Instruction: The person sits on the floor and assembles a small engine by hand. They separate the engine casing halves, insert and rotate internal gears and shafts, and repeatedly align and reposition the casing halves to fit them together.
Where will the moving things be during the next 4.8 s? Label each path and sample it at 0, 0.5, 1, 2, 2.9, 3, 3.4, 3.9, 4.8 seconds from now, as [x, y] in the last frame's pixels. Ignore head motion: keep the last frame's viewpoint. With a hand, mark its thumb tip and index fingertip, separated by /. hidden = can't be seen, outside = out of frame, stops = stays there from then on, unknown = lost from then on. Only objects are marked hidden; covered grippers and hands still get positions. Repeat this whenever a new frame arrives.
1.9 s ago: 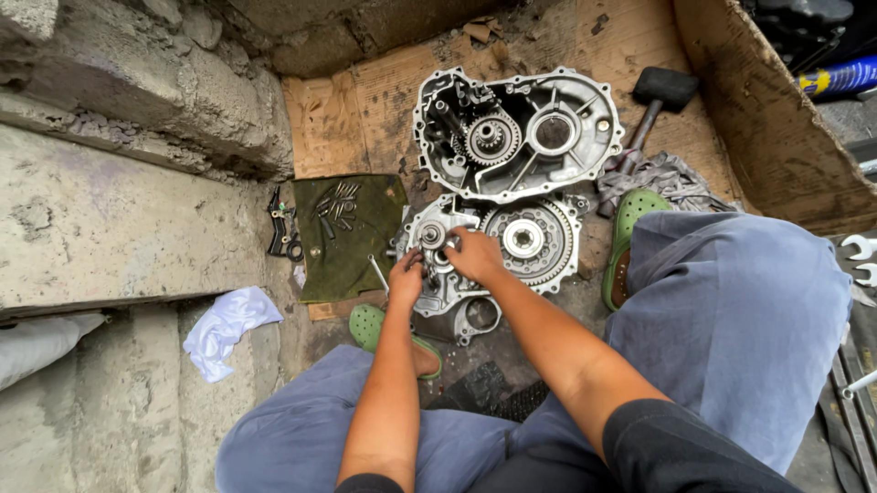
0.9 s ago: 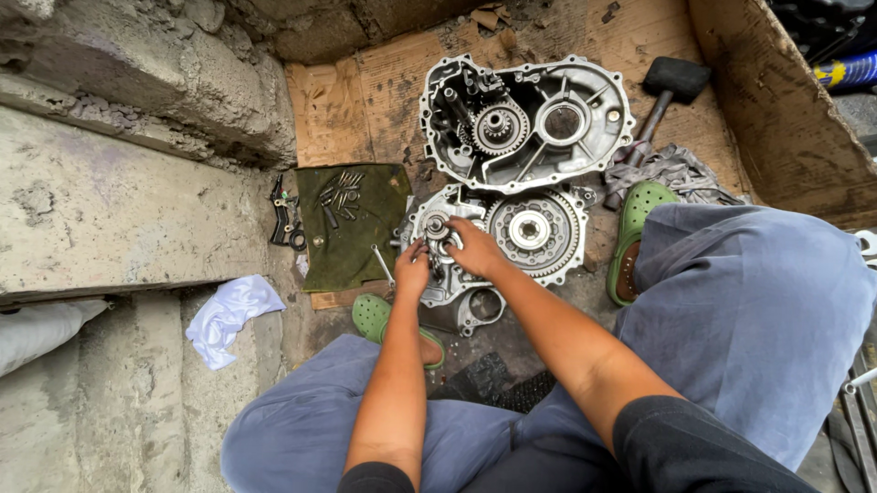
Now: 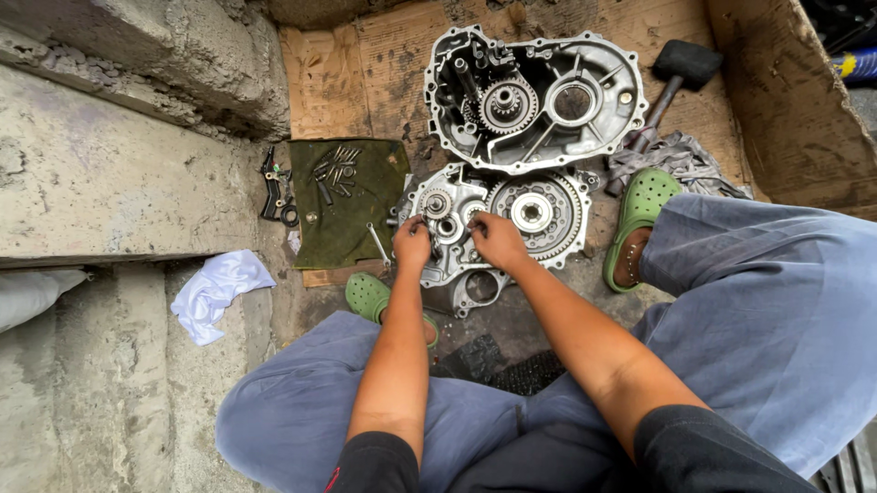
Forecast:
right hand: [473, 231]/[471, 225] [474, 235]/[473, 229] [454, 235]/[451, 203] [454, 231]/[454, 213] [489, 248]/[486, 234] [487, 247]/[484, 233] [485, 244]/[482, 232] [485, 249]/[482, 237] [476, 253]/[474, 242]

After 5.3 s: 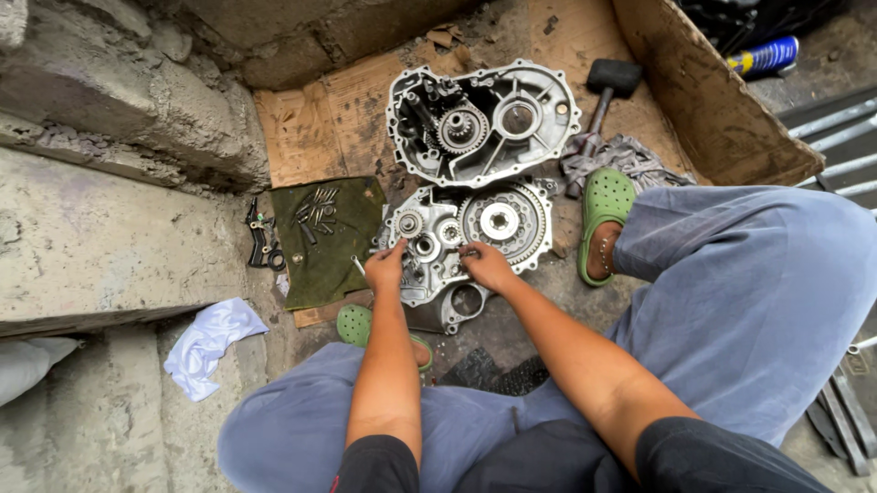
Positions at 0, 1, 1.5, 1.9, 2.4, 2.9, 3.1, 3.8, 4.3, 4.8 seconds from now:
left hand: [404, 233]/[396, 245] [394, 243]/[388, 244] [399, 238]/[395, 242] [402, 238]/[397, 241] [399, 241]/[395, 241] [396, 243]/[393, 242] [397, 242]/[393, 242] [402, 248]/[399, 249] stops
right hand: [461, 259]/[457, 252] [444, 265]/[443, 262] [445, 256]/[443, 251] [450, 256]/[449, 250] [451, 264]/[449, 257] [453, 268]/[450, 263] [455, 267]/[451, 262] [461, 267]/[458, 266] stops

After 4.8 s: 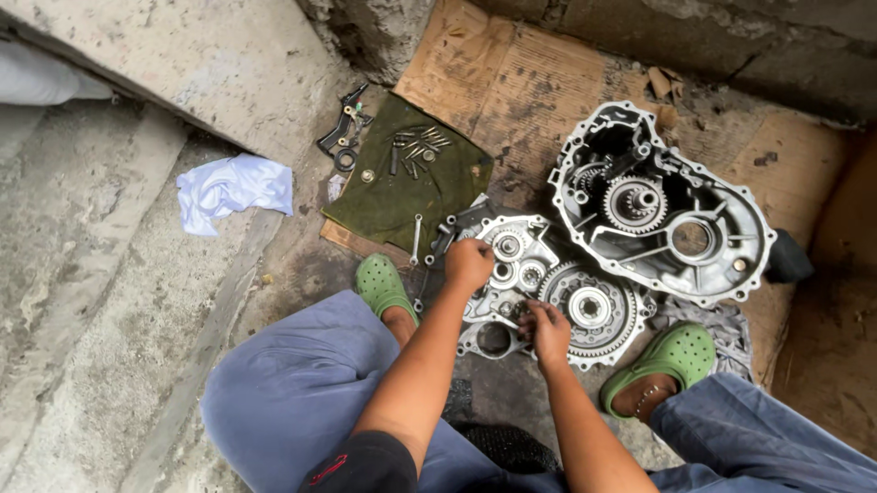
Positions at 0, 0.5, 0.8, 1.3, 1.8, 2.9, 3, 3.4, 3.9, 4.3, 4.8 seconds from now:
olive green cloth: [407, 178] [407, 178] [417, 178] [422, 181] [419, 182] hidden hidden hidden [428, 166] stops
left hand: [493, 248]/[490, 247] [424, 213]/[415, 211] [356, 199]/[343, 191] [380, 210]/[375, 205] [370, 211]/[358, 209] [676, 371]/[669, 354] [676, 368]/[668, 351] [681, 355]/[670, 339] [545, 274]/[540, 251] [431, 253]/[435, 211] [393, 283]/[403, 230]
right hand: [535, 304]/[528, 303] [543, 311]/[535, 311] [547, 313]/[536, 318] [549, 315]/[539, 321] [546, 310]/[536, 318] [757, 359]/[736, 350] [778, 355]/[758, 347] [820, 359]/[799, 351] [567, 278]/[555, 274] [570, 280]/[565, 275] [521, 253]/[534, 227]

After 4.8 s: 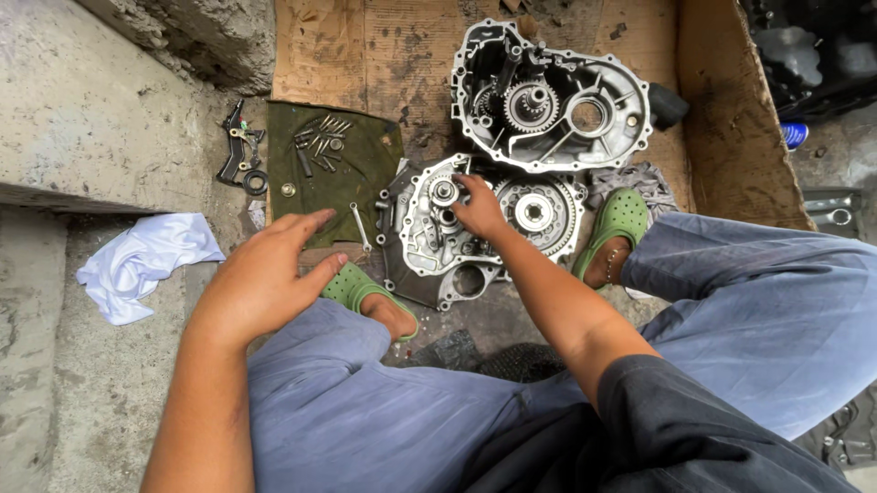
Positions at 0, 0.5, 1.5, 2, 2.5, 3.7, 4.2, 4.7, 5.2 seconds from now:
left hand: [338, 261]/[326, 211] [338, 264]/[322, 213] [332, 236]/[315, 197] stops
right hand: [449, 201]/[450, 173] [458, 199]/[459, 179] [459, 200]/[455, 188] [452, 192]/[448, 170] [462, 203]/[459, 189] [465, 209]/[461, 204] [451, 196]/[449, 174] [462, 188]/[454, 177] [458, 206]/[455, 193]

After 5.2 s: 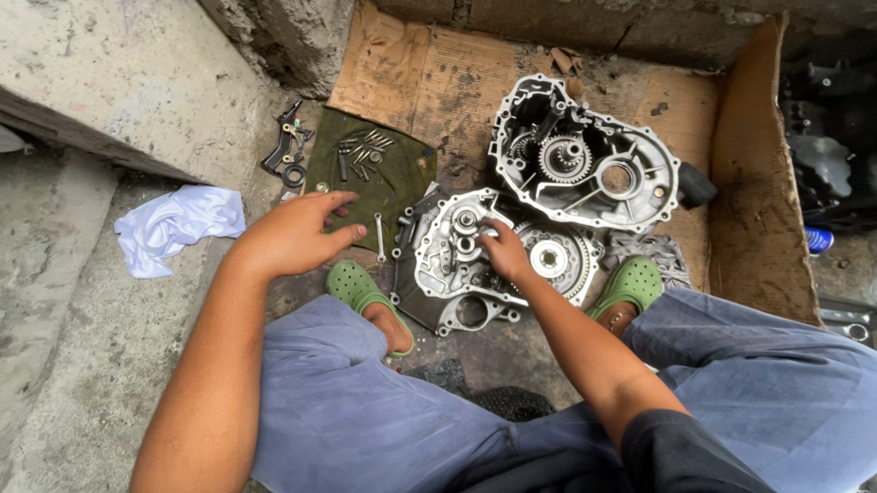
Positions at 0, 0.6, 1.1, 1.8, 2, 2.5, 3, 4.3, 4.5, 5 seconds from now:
olive green cloth: [370, 171] [370, 171] [370, 171] [361, 184] [362, 192] [362, 202] [377, 199] [352, 201] [351, 203] [353, 176]
left hand: [359, 234]/[352, 196] [360, 238]/[353, 200] [361, 242]/[352, 208] [326, 241]/[309, 241] [312, 251]/[293, 255] [282, 251]/[267, 253] [328, 154]/[312, 146] [408, 148]/[408, 145] [435, 184]/[429, 181] [458, 128]/[455, 122]
right hand: [481, 237]/[480, 225] [481, 234]/[483, 224] [482, 233]/[491, 218] [503, 272]/[519, 246] [503, 274]/[519, 249] [503, 274]/[522, 251] [504, 275]/[523, 252] [507, 278]/[525, 254] [506, 276]/[525, 252] [503, 272]/[521, 246]

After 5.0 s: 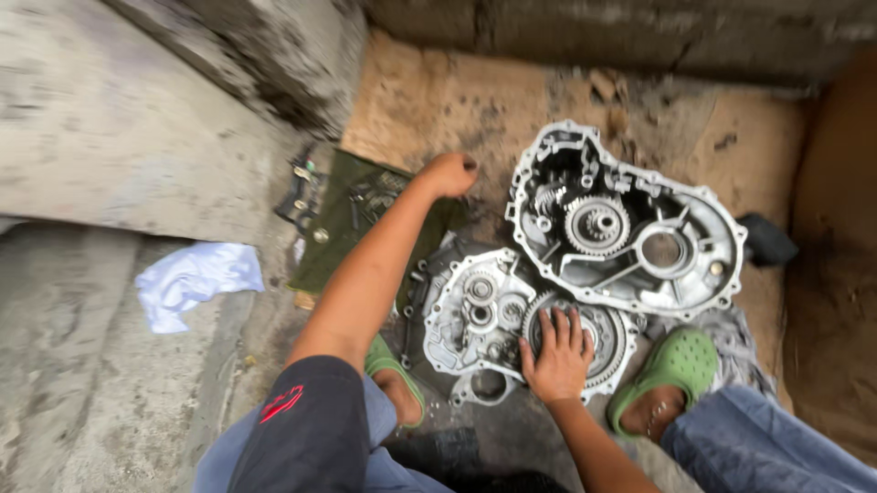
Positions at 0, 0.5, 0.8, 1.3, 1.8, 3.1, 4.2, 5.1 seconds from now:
left hand: [476, 173]/[474, 163] [383, 292]/[376, 257] [368, 384]/[363, 331] [394, 412]/[397, 334] outside/[352, 403] [356, 486]/[360, 392] [368, 466]/[372, 378] [378, 455]/[380, 372]
right hand: [522, 341]/[545, 311] [539, 342]/[565, 301] [551, 351]/[586, 317] [488, 331]/[498, 322] [482, 310]/[481, 308] [483, 310]/[484, 306] [480, 299]/[482, 310] [483, 304]/[484, 314]

